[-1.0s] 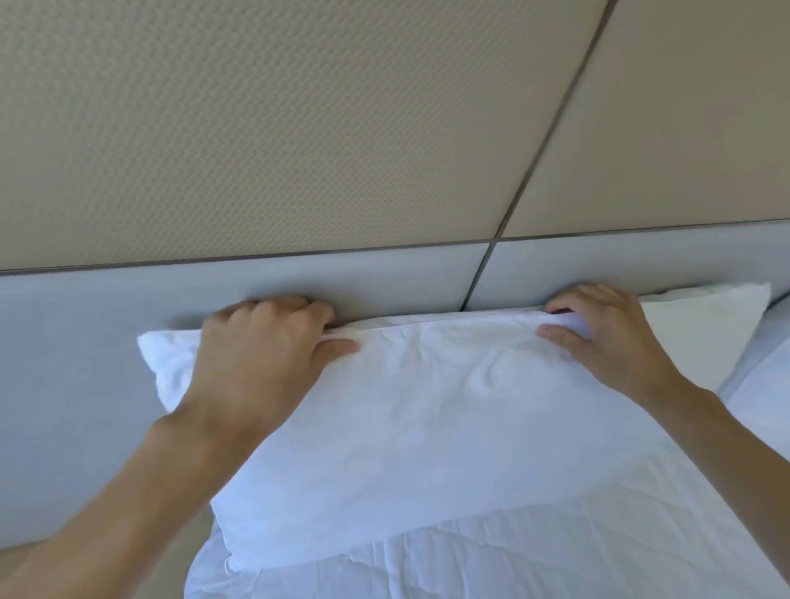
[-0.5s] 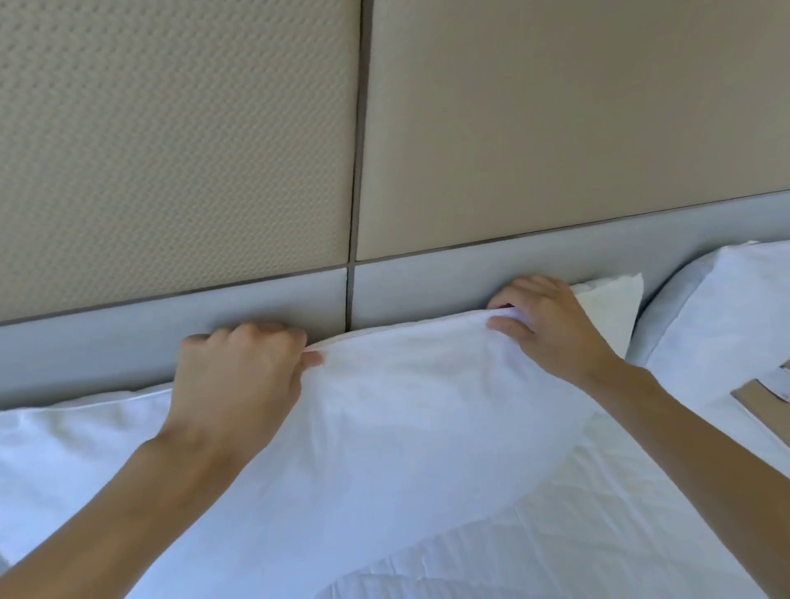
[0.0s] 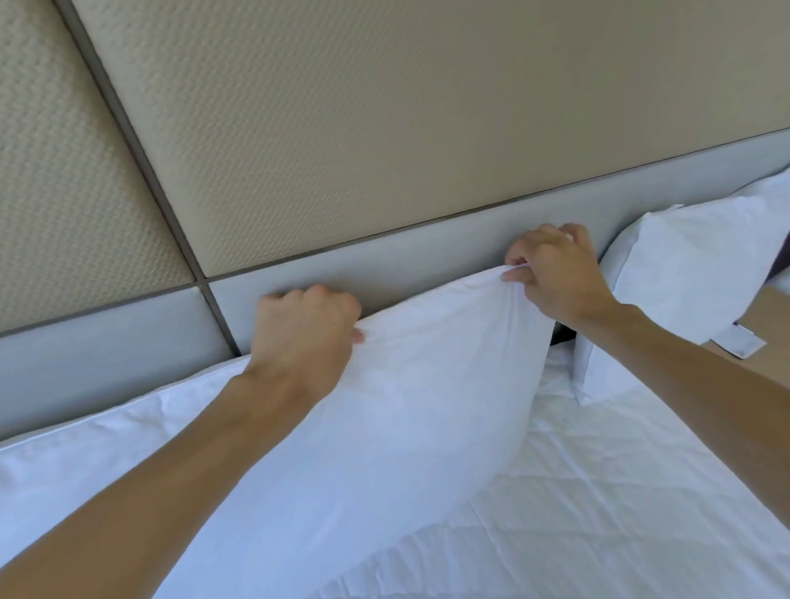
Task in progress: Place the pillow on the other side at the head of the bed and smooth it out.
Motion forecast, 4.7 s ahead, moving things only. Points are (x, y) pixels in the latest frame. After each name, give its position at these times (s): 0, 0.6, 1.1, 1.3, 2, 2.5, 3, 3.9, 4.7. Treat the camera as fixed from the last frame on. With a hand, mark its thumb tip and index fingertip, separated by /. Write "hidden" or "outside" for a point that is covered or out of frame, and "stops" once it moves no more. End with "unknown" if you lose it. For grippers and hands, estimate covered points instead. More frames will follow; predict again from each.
white pillow: (302, 457) (327, 449) (296, 436) (278, 421) (282, 469) (303, 429) (314, 443) (290, 435) (321, 363)
left hand: (361, 313)/(343, 323) (541, 281)/(515, 275) (545, 264)/(534, 261) (547, 258)/(535, 257) (510, 300)/(511, 309) (282, 542)/(303, 504) (322, 551)/(330, 504) (235, 581)/(248, 581) (652, 284)/(629, 282)
right hand: (509, 271)/(516, 271) (532, 256)/(534, 255) (506, 411)/(499, 404) (511, 436)/(516, 440) (506, 447)/(505, 461) (356, 502)/(340, 488) (336, 527)/(331, 509) (457, 447)/(458, 445) (572, 380)/(582, 407)

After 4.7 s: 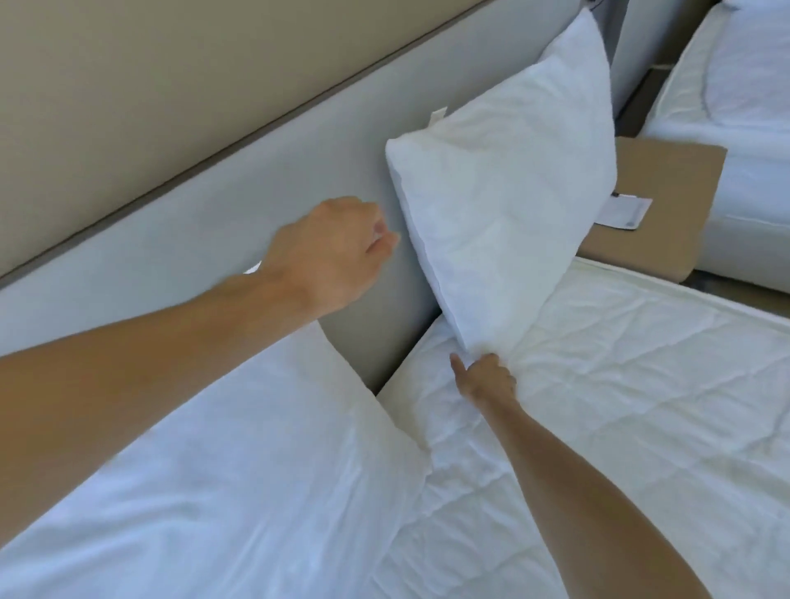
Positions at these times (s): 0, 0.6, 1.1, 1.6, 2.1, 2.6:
white pillow with tag: (512, 191) (493, 197) (488, 198) (465, 229) (464, 239) (461, 254)
left hand: (391, 231)/(379, 238) (412, 171)/(379, 185) (407, 173)/(377, 190) (316, 218)/(271, 243) (280, 233)/(238, 234) (233, 279)/(197, 313)
right hand: (456, 352)/(486, 372) (472, 363)/(487, 385) (485, 365)/(486, 385) (456, 415)/(459, 434) (427, 453)/(430, 485) (430, 483)/(438, 504)

